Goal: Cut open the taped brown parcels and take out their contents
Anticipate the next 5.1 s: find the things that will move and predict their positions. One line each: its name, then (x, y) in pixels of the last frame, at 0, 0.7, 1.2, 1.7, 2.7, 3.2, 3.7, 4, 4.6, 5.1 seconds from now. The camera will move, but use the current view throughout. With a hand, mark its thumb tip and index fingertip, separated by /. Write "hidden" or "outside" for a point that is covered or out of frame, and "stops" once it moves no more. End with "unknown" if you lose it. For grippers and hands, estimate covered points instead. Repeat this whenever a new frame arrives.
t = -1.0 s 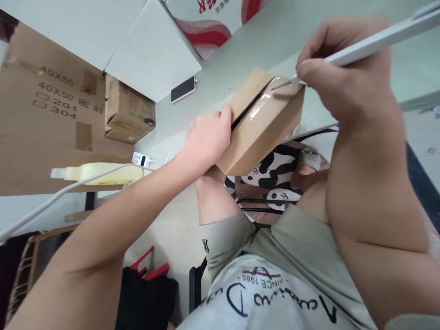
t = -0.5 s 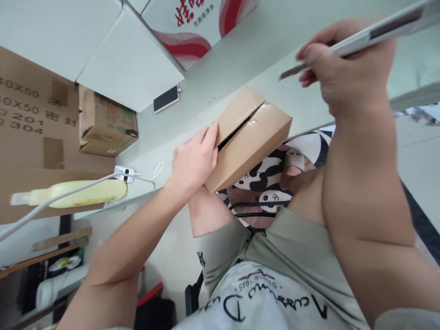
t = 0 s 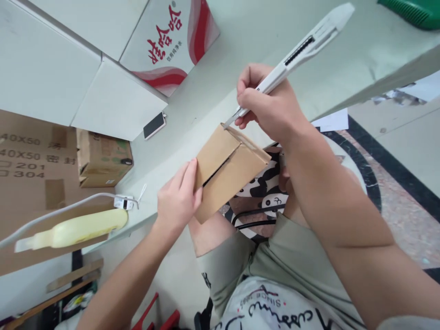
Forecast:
small plain brown cardboard box: (228, 172) (226, 168) (227, 166) (212, 156) (193, 131) (188, 140) (188, 144) (175, 150) (184, 164) (185, 161)
white utility knife: (292, 62) hidden hidden (335, 41) (205, 99) (205, 99) (205, 99) (215, 120) (223, 134) (205, 117)
left hand: (195, 185)/(196, 159) (193, 178)/(196, 150) (190, 173)/(195, 148) (172, 154)/(177, 140) (171, 146)/(161, 107) (165, 154)/(171, 120) (165, 158)/(177, 139) (127, 155)/(146, 141) (189, 189)/(177, 162) (191, 180)/(174, 160)
right hand: (228, 104)/(243, 101) (242, 103)/(247, 110) (234, 108)/(251, 125) (264, 79)/(266, 85) (195, 156)/(191, 119) (205, 147)/(204, 117) (201, 153)/(200, 121) (221, 127)/(218, 112) (238, 125)/(236, 127) (200, 135)/(208, 131)

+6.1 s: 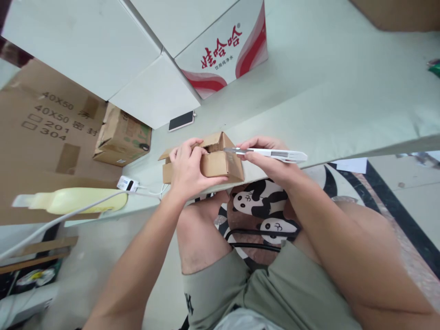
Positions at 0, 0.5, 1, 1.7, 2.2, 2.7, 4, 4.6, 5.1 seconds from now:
small plain brown cardboard box: (212, 161) (207, 159) (206, 153) (214, 150) (216, 138) (214, 145) (224, 132) (220, 119) (274, 92)
white utility knife: (268, 154) (266, 161) (269, 147) (278, 126) stops
left hand: (224, 179)/(207, 158) (222, 176)/(204, 158) (212, 156)/(193, 141) (219, 155)/(222, 156) (208, 147)/(205, 155) (197, 162)/(212, 167) (203, 144)/(210, 151) (205, 140)/(209, 138) (207, 140)/(210, 138)
right hand: (239, 156)/(239, 153) (239, 165)/(238, 163) (272, 141)/(263, 138) (259, 166)/(255, 166) (267, 160)/(267, 158) (268, 154)/(268, 152) (244, 138)/(266, 117) (241, 144)/(259, 126) (285, 116)/(308, 108)

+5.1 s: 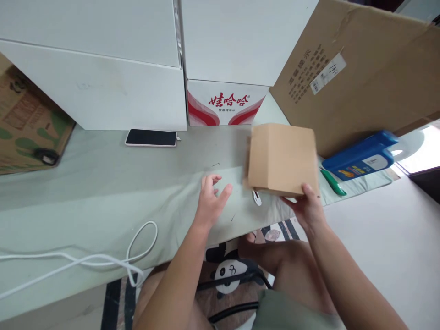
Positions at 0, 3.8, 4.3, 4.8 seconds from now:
white utility knife: (256, 196) hidden (302, 222) (310, 219)
brown cardboard box with green print: (31, 119) (265, 200) stops
left hand: (230, 185)/(223, 181) (238, 217)/(226, 188) unknown

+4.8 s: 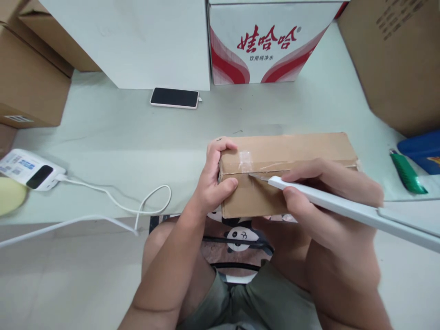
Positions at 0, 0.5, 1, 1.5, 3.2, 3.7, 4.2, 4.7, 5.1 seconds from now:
white utility knife: (351, 209) outside outside outside hidden hidden hidden hidden hidden
brown cardboard box with green print: (287, 174) (291, 174) (287, 171) (287, 170) (295, 194) (313, 199) (283, 215) (246, 220) (231, 212)
light teal product box: hidden hidden hidden hidden (281, 192) (281, 192) (263, 192) (261, 179) (273, 183)
left hand: (241, 182)/(234, 150) (238, 178)/(231, 148) (237, 172)/(233, 142) (241, 173)/(234, 144) (205, 184)/(241, 186) (226, 215)/(214, 181) (229, 208)/(223, 193) (201, 199)/(193, 194) (208, 203)/(200, 193)
right hand: (283, 190)/(281, 195) outside/(431, 183) (430, 188)/(438, 190) (373, 174)/(391, 187) (393, 216)/(308, 193) outside/(390, 205) (290, 218)/(260, 172) (242, 179)/(266, 149) (268, 153)/(278, 155)

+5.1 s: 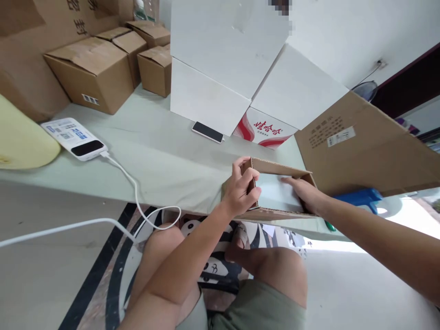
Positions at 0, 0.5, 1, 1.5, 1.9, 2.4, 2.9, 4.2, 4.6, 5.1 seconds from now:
brown cardboard box with green print: (272, 191) (275, 189) (277, 190) (276, 186) (278, 190) (270, 186) (212, 144) stops
light teal product box: (276, 192) (281, 191) (278, 193) (284, 182) (301, 173) (321, 173) (340, 173) (301, 174) (275, 190) (284, 174)
left hand: (258, 187)/(254, 182) (259, 189)/(255, 183) (259, 187)/(256, 183) (256, 182)/(253, 177) (265, 216)/(261, 174) (256, 198)/(251, 166) (224, 161)/(198, 130) (278, 179)/(276, 151) (260, 185)/(258, 171) (246, 181)/(246, 172)
right hand: (279, 175)/(278, 180) (287, 175)/(278, 179) (286, 193)/(283, 177) (291, 186)/(291, 173) (332, 174)/(330, 156) unknown

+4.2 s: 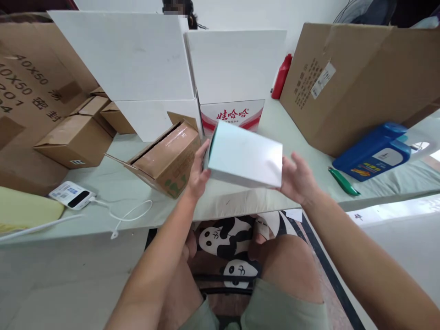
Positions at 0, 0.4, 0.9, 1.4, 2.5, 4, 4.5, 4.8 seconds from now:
brown cardboard box with green print: (165, 158) (165, 158) (165, 158) (165, 158) (259, 153) hidden hidden (277, 105)
light teal product box: (244, 156) (238, 181) (256, 157) (270, 116) hidden hidden hidden hidden
long taped brown cardboard box: (74, 140) (74, 140) (74, 140) (74, 140) (74, 140) (72, 154) (113, 154) (213, 176)
left hand: (208, 173)/(210, 144) (212, 183)/(218, 168) (208, 183)/(209, 173) (215, 182)/(218, 176) (208, 195)/(211, 195) (172, 194)/(173, 191) (125, 189)/(125, 188) (132, 179)/(129, 173)
right hand: (285, 149)/(265, 153) (255, 210)/(258, 178) (257, 172)/(276, 155) (265, 128)/(273, 121) (293, 141)/(299, 140) (46, 156)/(51, 148) (116, 149)/(123, 151) (218, 169)/(222, 163)

